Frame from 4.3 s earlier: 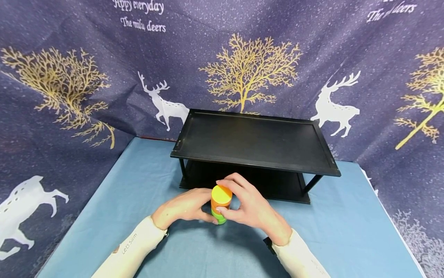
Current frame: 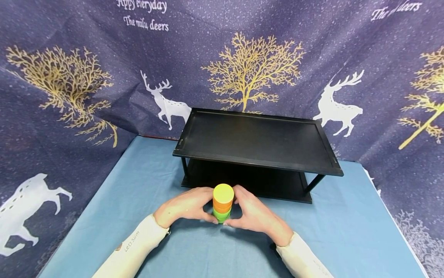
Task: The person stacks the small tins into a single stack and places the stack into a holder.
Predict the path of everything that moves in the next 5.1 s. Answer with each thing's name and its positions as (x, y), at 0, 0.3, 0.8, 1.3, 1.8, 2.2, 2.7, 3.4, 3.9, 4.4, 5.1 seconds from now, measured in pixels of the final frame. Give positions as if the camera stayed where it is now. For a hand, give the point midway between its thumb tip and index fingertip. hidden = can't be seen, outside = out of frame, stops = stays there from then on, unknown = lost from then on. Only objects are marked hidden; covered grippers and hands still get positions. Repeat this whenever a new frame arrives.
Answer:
orange round tin: (223, 195) (223, 195) (223, 195) (224, 195) (225, 195) (226, 195) (228, 193) (232, 190) (239, 185) (245, 181) (250, 172)
stack of green and orange tins: (222, 212) (222, 212) (222, 213) (222, 213) (223, 213) (224, 212) (225, 212) (229, 208) (234, 205) (239, 201) (244, 196)
left hand: (221, 213) (221, 213) (221, 213) (221, 213) (220, 215) (222, 215) (223, 214) (227, 211) (231, 209) (235, 206) (239, 202)
right hand: (224, 211) (223, 211) (223, 212) (223, 213) (223, 213) (224, 214) (225, 213) (229, 211) (234, 209) (239, 207) (244, 202)

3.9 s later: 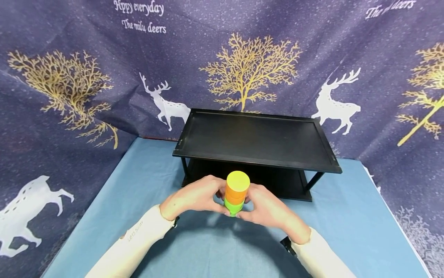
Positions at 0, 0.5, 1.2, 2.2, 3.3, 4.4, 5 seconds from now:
orange round tin: (238, 184) (243, 179) (248, 170) (260, 147) (265, 118) (262, 110) (261, 111)
stack of green and orange tins: (234, 204) (238, 200) (243, 194) (252, 175) (258, 148) (256, 139) (256, 139)
left hand: (231, 208) (234, 205) (238, 201) (248, 181) (255, 153) (253, 143) (252, 144)
right hand: (233, 208) (238, 206) (243, 201) (252, 181) (260, 153) (257, 143) (256, 144)

